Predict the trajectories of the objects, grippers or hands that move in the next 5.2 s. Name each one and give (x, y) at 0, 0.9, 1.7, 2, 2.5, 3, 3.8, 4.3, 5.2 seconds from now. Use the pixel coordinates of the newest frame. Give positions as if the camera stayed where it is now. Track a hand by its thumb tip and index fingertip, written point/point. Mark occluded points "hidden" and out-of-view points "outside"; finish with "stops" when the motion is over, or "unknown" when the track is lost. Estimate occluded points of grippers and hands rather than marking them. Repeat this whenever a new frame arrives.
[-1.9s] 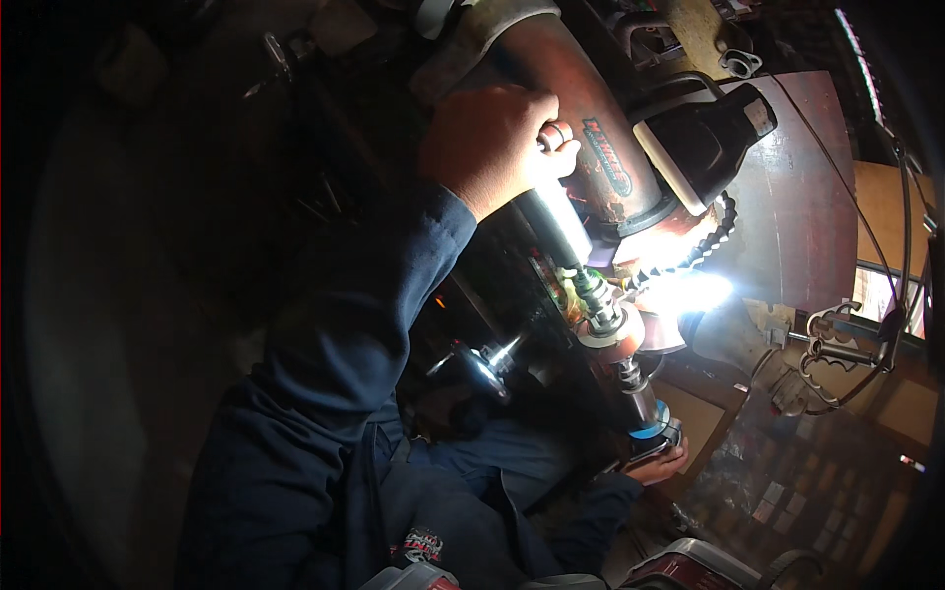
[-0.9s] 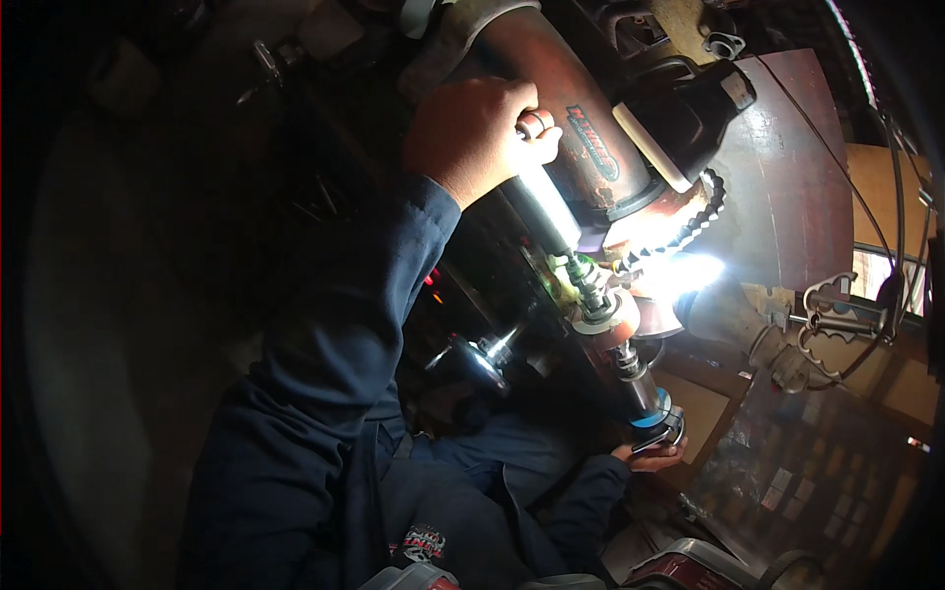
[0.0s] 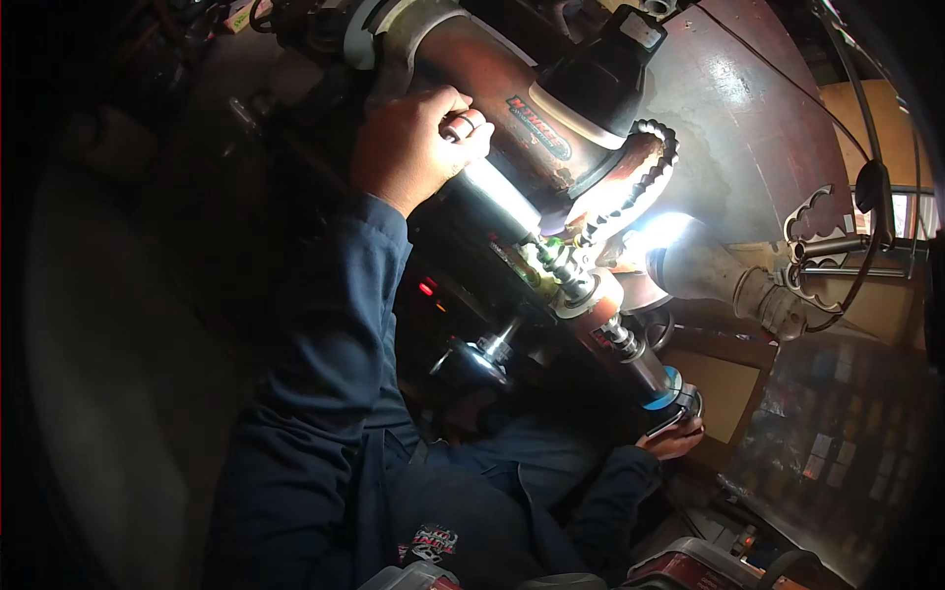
steel vernier caliper: hidden hidden hidden hidden hidden (629, 481) (671, 450) (715, 409) (672, 329)
left hand: (481, 129)/(465, 112) (476, 124)/(465, 104) (484, 131)/(477, 101) (461, 134)/(458, 105) (429, 93)/(430, 83) (374, 71)/(392, 64) (471, 129)/(464, 111) (476, 141)/(465, 124) (463, 149)/(454, 128)
right hand: (701, 419)/(695, 417) (661, 419)/(665, 419) (704, 409)/(694, 414) (693, 383)/(691, 404) (721, 371)/(723, 371) (617, 495)/(614, 499) (628, 530)/(605, 529) (701, 406)/(703, 417) (615, 324)/(630, 310)

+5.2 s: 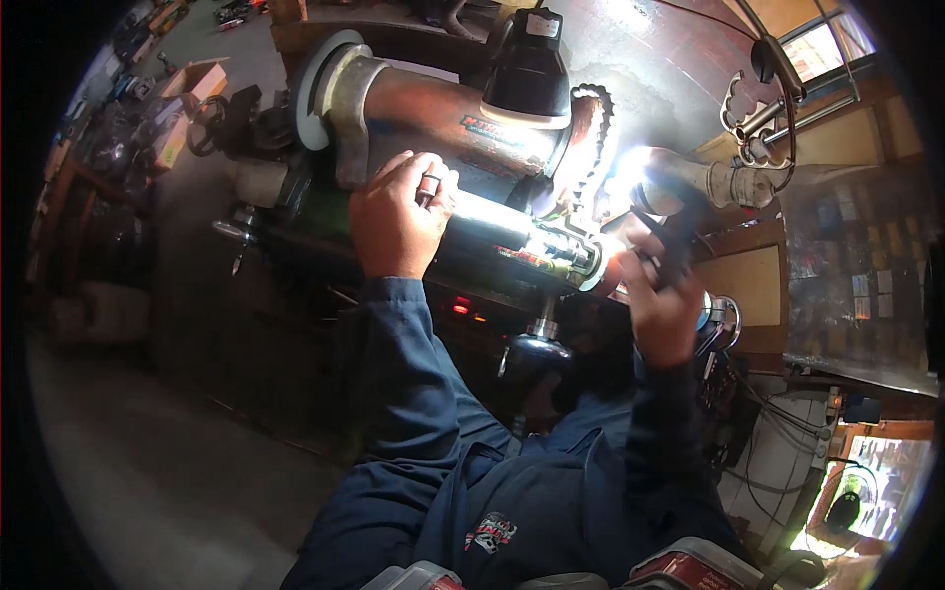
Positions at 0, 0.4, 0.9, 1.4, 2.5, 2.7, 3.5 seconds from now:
steel vernier caliper: (676, 243) (608, 173) (616, 169) (675, 225) (563, 293) stops
right hand: (630, 261)/(637, 244) (570, 201)/(588, 204) (577, 207)/(589, 202) (657, 269)/(648, 237) (569, 314)/(529, 306) (572, 314)/(530, 317) (577, 315)/(536, 329)

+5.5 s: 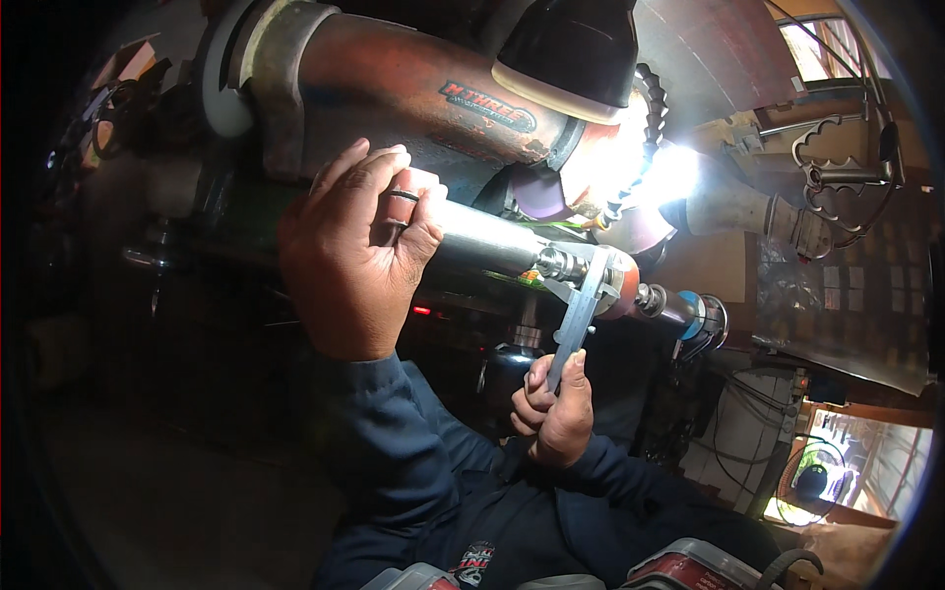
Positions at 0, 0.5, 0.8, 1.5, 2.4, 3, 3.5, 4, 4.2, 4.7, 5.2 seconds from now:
steel vernier caliper: (577, 316) (576, 317) (577, 315) (671, 343) hidden hidden hidden hidden hidden hidden hidden
chrome feed handwheel with crank: (518, 355) (518, 355) (518, 355) (518, 355) (518, 355) (518, 355) (518, 357) (512, 354) (503, 351) (518, 352) (496, 349)
left hand: (423, 193)/(398, 154) (424, 188)/(402, 149) (425, 187)/(402, 147) (362, 170)/(356, 140) (281, 136)/(296, 113) (369, 130)/(373, 107) (360, 127)/(362, 133) (377, 136)/(382, 88) (377, 137)/(381, 91) (373, 138)/(375, 126) (368, 139)/(370, 123)
right hand: (588, 348)/(538, 379) (586, 349)/(536, 381) (587, 349)/(537, 380) (654, 386)/(648, 376) (658, 392)/(663, 393) (696, 363)/(704, 361) (528, 363)/(486, 320) (497, 357)/(482, 330) (488, 354)/(479, 336) (510, 369)/(496, 330) (514, 351)/(505, 331)

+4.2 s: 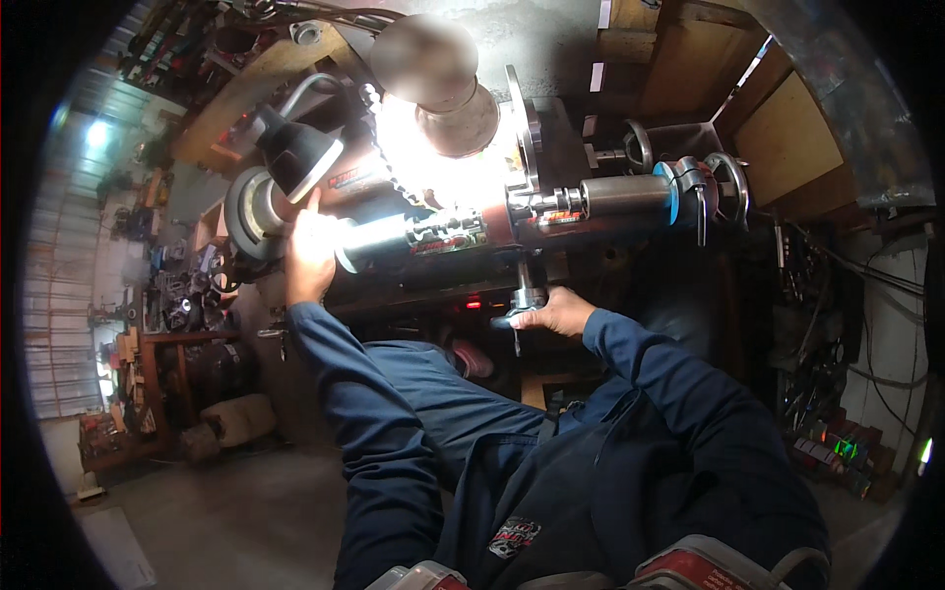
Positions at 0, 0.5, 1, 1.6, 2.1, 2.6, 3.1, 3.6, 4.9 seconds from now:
left hand: (332, 222)/(324, 196) (332, 224)/(333, 215) (328, 227)/(329, 216) (325, 227)/(326, 210) (328, 226)/(330, 222) (328, 226)/(330, 224) (328, 227)/(329, 226) (333, 222)/(330, 225) (336, 210)/(330, 203)
right hand: (514, 325)/(522, 311) (525, 332)/(531, 301) (558, 316)/(546, 300) (548, 320)/(535, 313) (554, 321)/(556, 315) (536, 322)/(530, 300) (529, 323)/(530, 300) (555, 344)/(563, 292) (716, 219)/(728, 185)

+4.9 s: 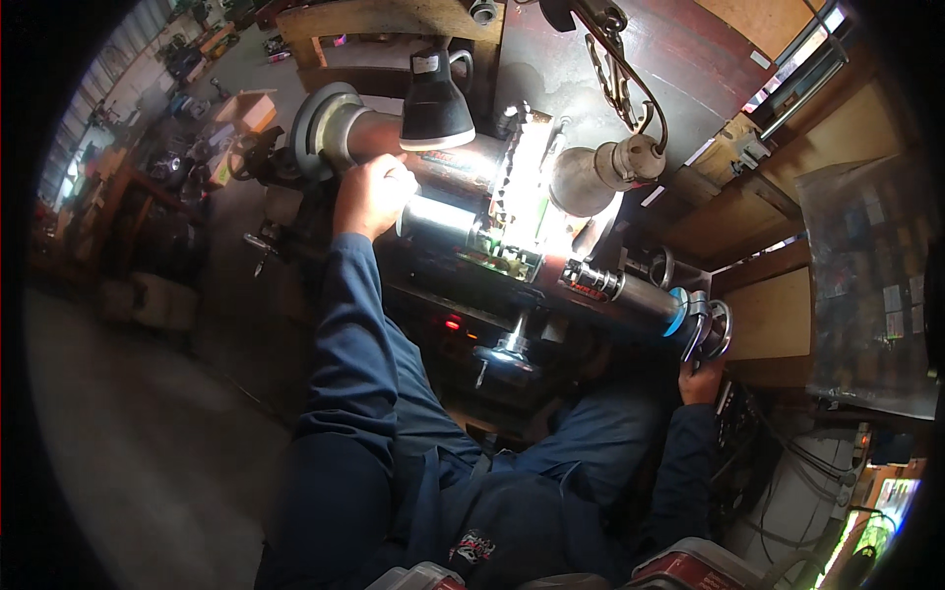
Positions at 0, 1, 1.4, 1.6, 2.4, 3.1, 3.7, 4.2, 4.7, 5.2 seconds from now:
left hand: (407, 175)/(403, 165) (402, 182)/(392, 149) (396, 187)/(388, 153) (395, 189)/(388, 157) (398, 183)/(395, 168) (399, 183)/(392, 147) (401, 180)/(394, 143) (400, 180)/(389, 145) (403, 178)/(396, 150) (404, 179)/(392, 143)
right hand: (688, 352)/(711, 331) (712, 298)/(710, 302) (721, 298)/(724, 298) (727, 308)/(731, 303) (682, 342)/(696, 319) (699, 361)/(719, 340) (708, 286)/(706, 299) (727, 320)/(735, 315) (696, 343)/(713, 318) (709, 350)/(719, 321)

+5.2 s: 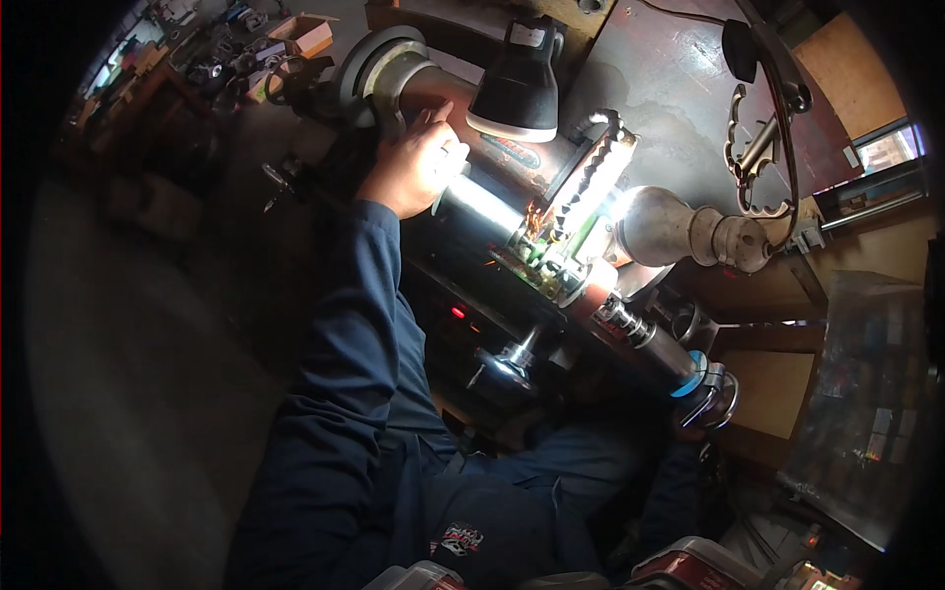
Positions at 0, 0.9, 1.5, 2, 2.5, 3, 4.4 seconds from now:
left hand: (454, 152)/(451, 109) (462, 151)/(455, 125) (457, 155)/(449, 112) (465, 152)/(456, 128) (467, 151)/(459, 131) (462, 151)/(453, 124) (442, 157)/(441, 144)
right hand: (704, 413)/(722, 388) (718, 411)/(730, 409) (736, 373)/(735, 377) (723, 355)/(721, 368) (729, 351)/(721, 367) (742, 389)/(745, 383) (722, 375)/(726, 380)

